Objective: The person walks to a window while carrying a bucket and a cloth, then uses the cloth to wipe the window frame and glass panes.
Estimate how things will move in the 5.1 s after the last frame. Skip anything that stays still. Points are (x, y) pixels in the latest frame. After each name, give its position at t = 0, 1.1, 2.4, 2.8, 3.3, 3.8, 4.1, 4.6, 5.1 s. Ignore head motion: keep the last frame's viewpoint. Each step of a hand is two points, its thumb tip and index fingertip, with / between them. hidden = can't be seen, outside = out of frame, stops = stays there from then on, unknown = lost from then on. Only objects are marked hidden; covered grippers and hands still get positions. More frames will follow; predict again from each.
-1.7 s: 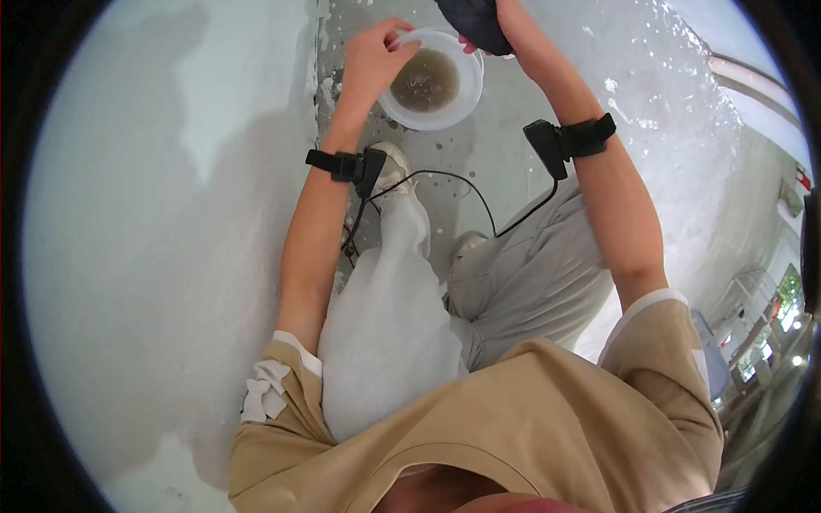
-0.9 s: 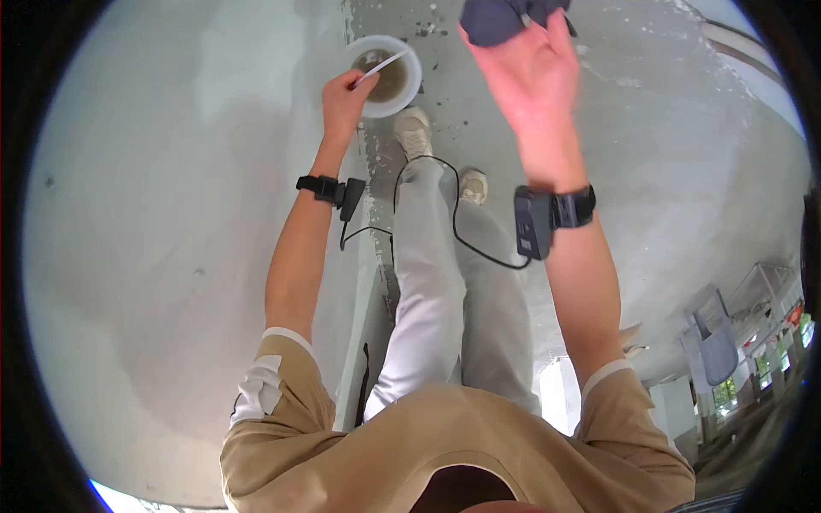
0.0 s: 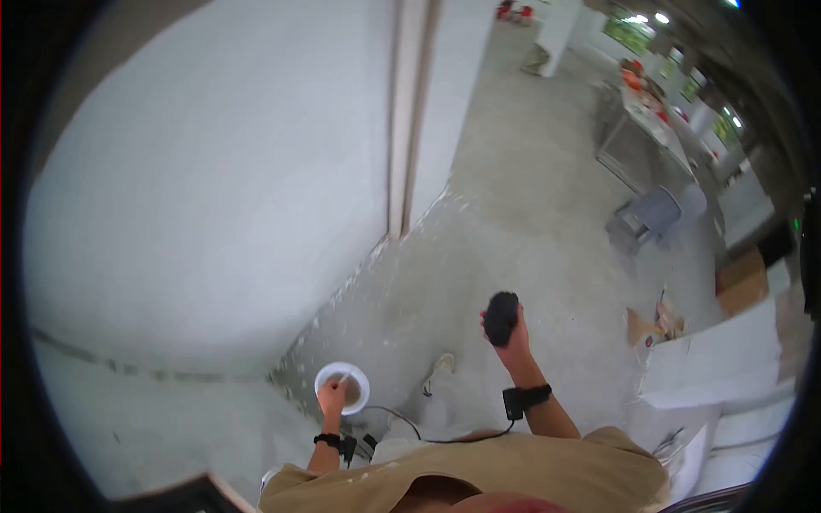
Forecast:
white plastic bucket: (343, 389) (490, 161) (458, 66) (426, 59) (386, 60) (343, 69) (309, 69) (278, 74) (231, 94)
dark gray cloth: (502, 317) (593, 203) (499, 61) (457, 55) (379, 39) (333, 34) (306, 43) (253, 50) (219, 55)
left hand: (344, 381)/(339, 387) (485, 147)/(480, 159) (451, 62)/(455, 68) (417, 54)/(422, 59) (380, 57)/(386, 60) (334, 66)/(341, 67) (302, 66)/(308, 68) (271, 71)/(277, 72) (223, 93)/(228, 93)
right hand: (521, 302)/(494, 298) (594, 203)/(589, 197) (499, 60)/(495, 59) (456, 55)/(452, 54) (379, 37)/(375, 38) (333, 30)/(329, 34) (304, 39)/(302, 44) (250, 46)/(249, 52) (217, 50)/(215, 58)

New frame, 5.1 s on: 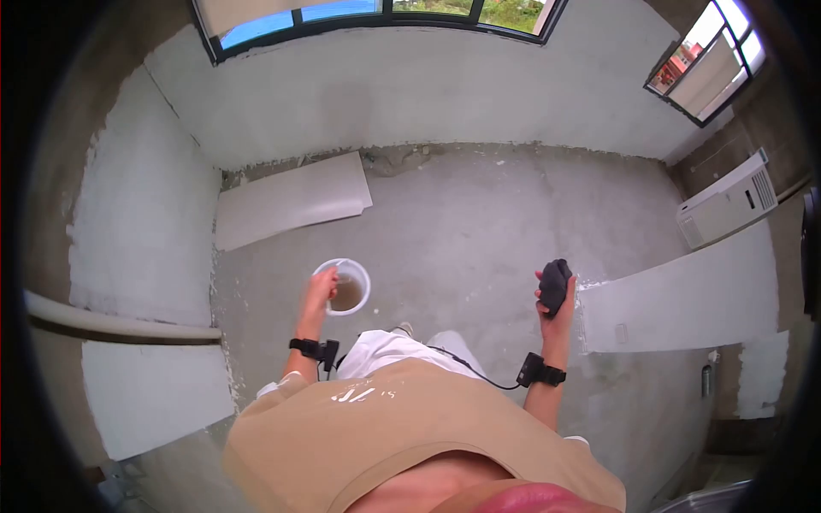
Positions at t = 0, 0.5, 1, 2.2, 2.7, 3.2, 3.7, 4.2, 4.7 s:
white plastic bucket: (341, 287) (400, 183) (407, 146) (434, 150) (428, 176) stops
dark gray cloth: (554, 286) (538, 173) (538, 122) (466, 119) (474, 139) (464, 148) (471, 106) (476, 62) (483, 57)
left hand: (335, 268)/(337, 281) (387, 164)/(389, 176) (402, 126)/(403, 137) (440, 151)/(441, 155) (434, 175)/(433, 182) (434, 174)/(431, 182) (443, 146)/(442, 148) (465, 130)/(465, 136) (471, 113)/(459, 115)
right hand: (577, 279)/(552, 270) (553, 162)/(534, 159) (546, 113)/(532, 111) (464, 113)/(460, 118) (471, 133)/(469, 139) (463, 142)/(461, 147) (470, 99)/(467, 106) (475, 53)/(470, 58) (484, 49)/(478, 53)

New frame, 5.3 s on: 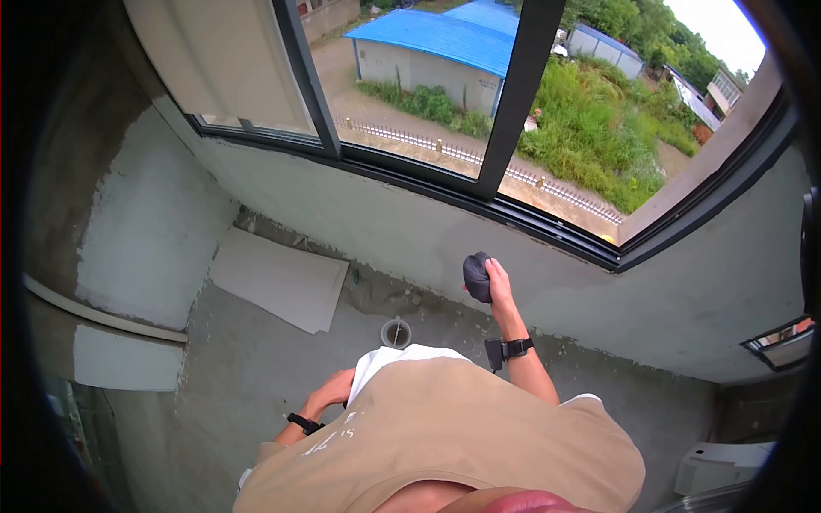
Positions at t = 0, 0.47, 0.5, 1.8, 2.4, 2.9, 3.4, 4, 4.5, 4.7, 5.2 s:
dark gray cloth: (477, 276) (474, 278) (474, 278) (459, 286) (463, 292) (458, 293) (457, 285) (456, 284) (456, 295) stops
left hand: (368, 389)/(367, 376) (364, 386)/(371, 377) (365, 385)/(372, 377) (359, 379)/(372, 374) (363, 370)/(372, 367) (366, 372)/(370, 369) (368, 379)/(367, 369) (351, 358)/(371, 359) (366, 370)/(375, 370) (358, 362)/(375, 366) (361, 380)/(375, 368)
right hand: (487, 261)/(477, 260) (482, 261)/(473, 262) (482, 261)/(473, 263) (466, 269)/(458, 272) (470, 274)/(462, 274) (463, 274)/(455, 277) (464, 267)/(456, 268) (465, 265)/(458, 269) (461, 276)/(454, 277) stops

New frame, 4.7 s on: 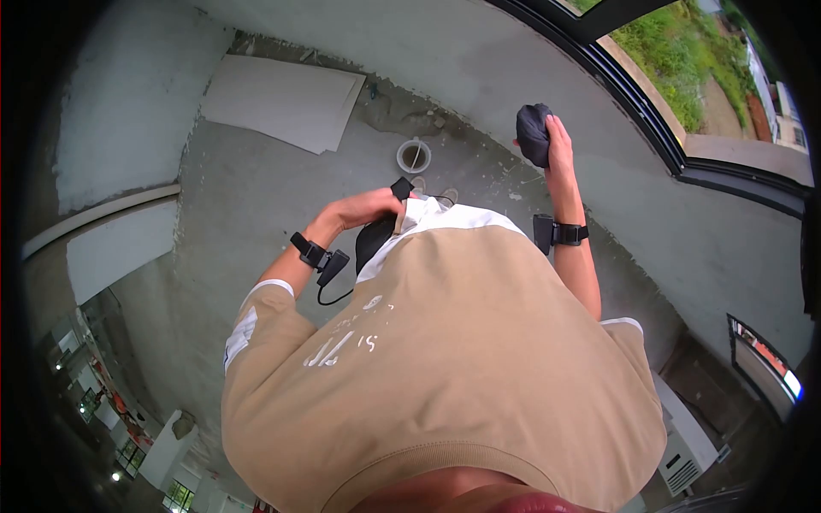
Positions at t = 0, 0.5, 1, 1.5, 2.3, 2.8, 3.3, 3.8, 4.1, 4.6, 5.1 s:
dark gray cloth: (534, 135) (538, 135) (533, 133) (532, 130) (531, 128) (526, 126) stops
left hand: (404, 200)/(421, 204) (408, 224)/(422, 207) (414, 220)/(414, 201) (412, 232)/(420, 221) (406, 209)/(403, 195) (410, 210)/(400, 196) (379, 204)/(391, 207) (371, 201)/(372, 198) (378, 210)/(377, 218) (375, 251)/(373, 253) (379, 261)/(380, 254)

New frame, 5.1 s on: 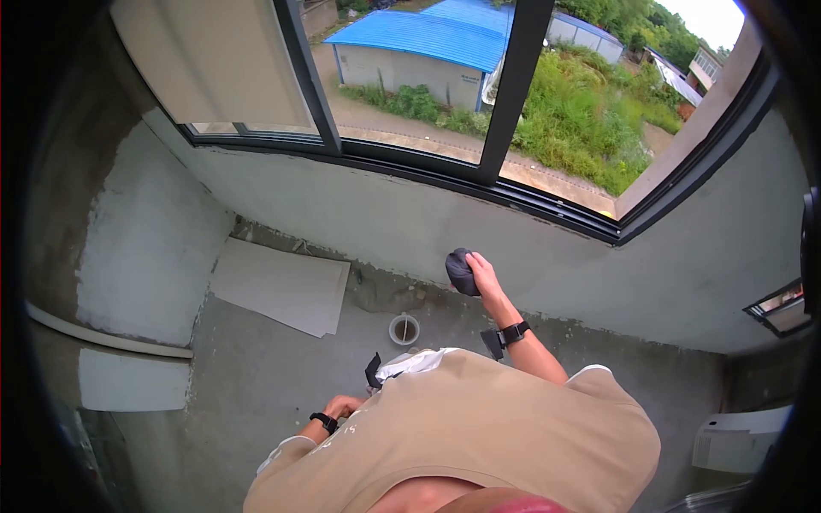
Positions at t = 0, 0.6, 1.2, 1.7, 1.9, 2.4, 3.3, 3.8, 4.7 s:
dark gray cloth: (462, 272) (473, 282) (496, 286) (486, 283) (485, 280) (487, 274) (483, 265) (488, 268) (449, 195)
left hand: (371, 408)/(374, 405) (359, 384)/(361, 380) (440, 375)/(434, 371) (433, 348)/(426, 346) (440, 356)/(433, 355) (449, 345)/(451, 341) (379, 395)/(375, 369) (376, 367)/(375, 353) (440, 206)/(431, 192)
right hand: (468, 254)/(460, 257) (480, 263)/(472, 267) (504, 270)/(494, 272) (494, 268)/(485, 270) (493, 263)/(484, 266) (496, 257)/(488, 261) (491, 250)/(483, 253) (497, 252)/(489, 256) (459, 185)/(465, 186)

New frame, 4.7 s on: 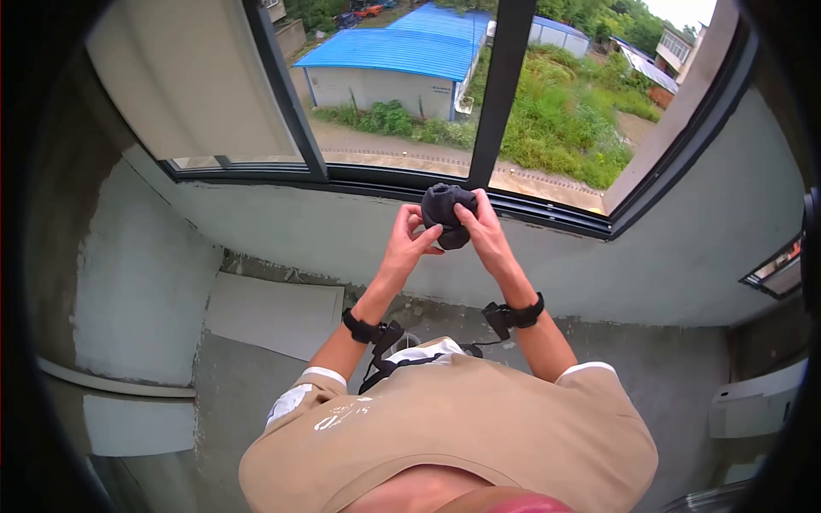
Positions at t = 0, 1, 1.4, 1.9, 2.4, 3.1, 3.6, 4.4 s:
dark gray cloth: (446, 214) (420, 242) (425, 248) (414, 239) (425, 224) (422, 54) outside outside
left hand: (439, 226)/(428, 213) (423, 258)/(418, 227) (414, 259)/(409, 244) (396, 215)/(401, 213) (398, 225)/(396, 214) (384, 33)/(401, 12) outside outside
right hand: (456, 203)/(461, 203) (412, 222)/(435, 225) (417, 208)/(428, 206) (452, 214)/(470, 192) (465, 196)/(486, 175) (508, 42)/(513, 45) outside unknown

